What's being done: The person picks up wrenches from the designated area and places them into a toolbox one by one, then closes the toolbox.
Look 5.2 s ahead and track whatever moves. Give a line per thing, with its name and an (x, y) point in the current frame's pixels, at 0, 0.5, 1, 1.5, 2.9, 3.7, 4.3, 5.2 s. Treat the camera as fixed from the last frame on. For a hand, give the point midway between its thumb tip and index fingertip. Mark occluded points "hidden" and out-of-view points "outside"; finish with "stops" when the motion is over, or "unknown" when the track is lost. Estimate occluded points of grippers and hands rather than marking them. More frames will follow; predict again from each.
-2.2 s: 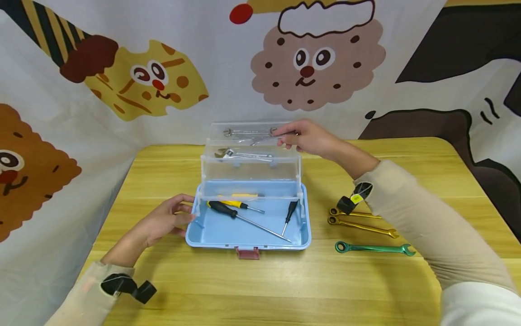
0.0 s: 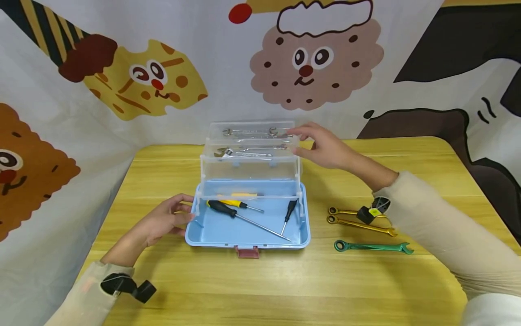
gold ratchet wrench: (355, 212) (355, 212) (355, 212) (355, 212) (364, 211) (367, 203) (370, 189) (326, 174)
right hand: (292, 142) (320, 166) (347, 193) (375, 211) (381, 211) (383, 204) (383, 191) (339, 175)

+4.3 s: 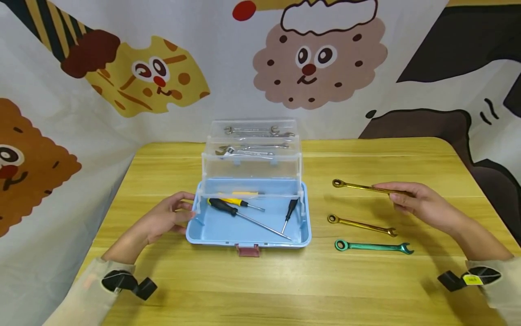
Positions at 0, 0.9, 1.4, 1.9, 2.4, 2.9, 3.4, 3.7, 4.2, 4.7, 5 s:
gold ratchet wrench: (372, 188) (328, 173) (298, 170) (270, 176) (254, 181) (249, 181) (248, 189) stops
right hand: (384, 191) (341, 175) (309, 171) (279, 175) (266, 179) (270, 183) (273, 190) (273, 188) (284, 184) (309, 192) (326, 200)

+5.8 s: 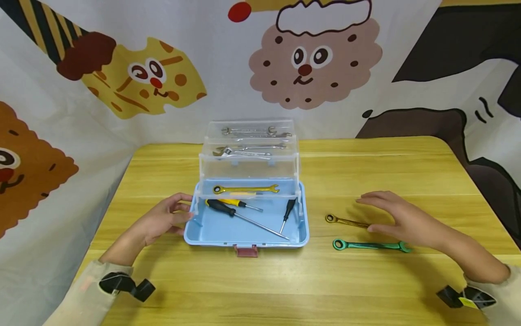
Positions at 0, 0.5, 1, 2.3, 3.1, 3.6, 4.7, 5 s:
gold ratchet wrench: (358, 224) (358, 224) (360, 224) (364, 218) (362, 216) (362, 215) (366, 199) (361, 191)
right hand: (364, 216) (377, 229) (382, 234) (372, 219) (370, 217) (370, 215) (377, 202) (372, 193)

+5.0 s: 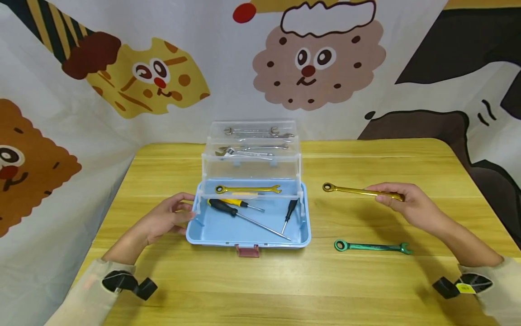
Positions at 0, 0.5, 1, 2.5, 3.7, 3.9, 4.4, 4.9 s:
gold ratchet wrench: (363, 192) (344, 183) (319, 172) (264, 169) (260, 177) stops
right hand: (374, 194) (354, 184) (329, 174) (281, 170) (291, 177) (295, 179) (311, 189) (337, 215)

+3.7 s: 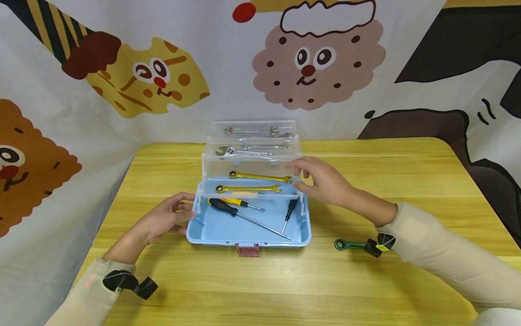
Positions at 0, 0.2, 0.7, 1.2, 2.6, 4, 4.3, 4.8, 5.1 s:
green ratchet wrench: (364, 245) (364, 245) (364, 245) (364, 245) (374, 245) (377, 231) (378, 223) (362, 199) (338, 186)
right hand: (291, 176) (295, 178) (311, 188) (337, 214) (392, 247) (389, 234) (390, 227) (375, 203) (351, 189)

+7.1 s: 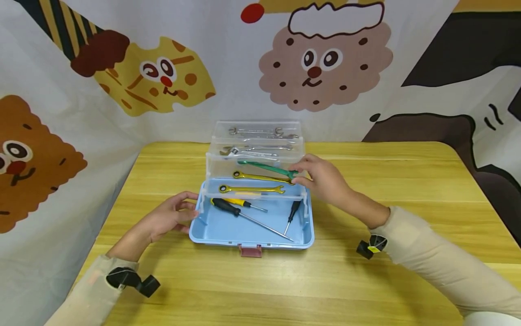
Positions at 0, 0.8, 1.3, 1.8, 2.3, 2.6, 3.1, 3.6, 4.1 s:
left hand: (201, 207) (201, 207) (202, 207) (194, 186) (195, 157) (208, 162) (214, 166) (211, 162) (192, 145)
right hand: (292, 176) (294, 172) (295, 173) (310, 148) (321, 137) (310, 153) (302, 158) (306, 153) (316, 136)

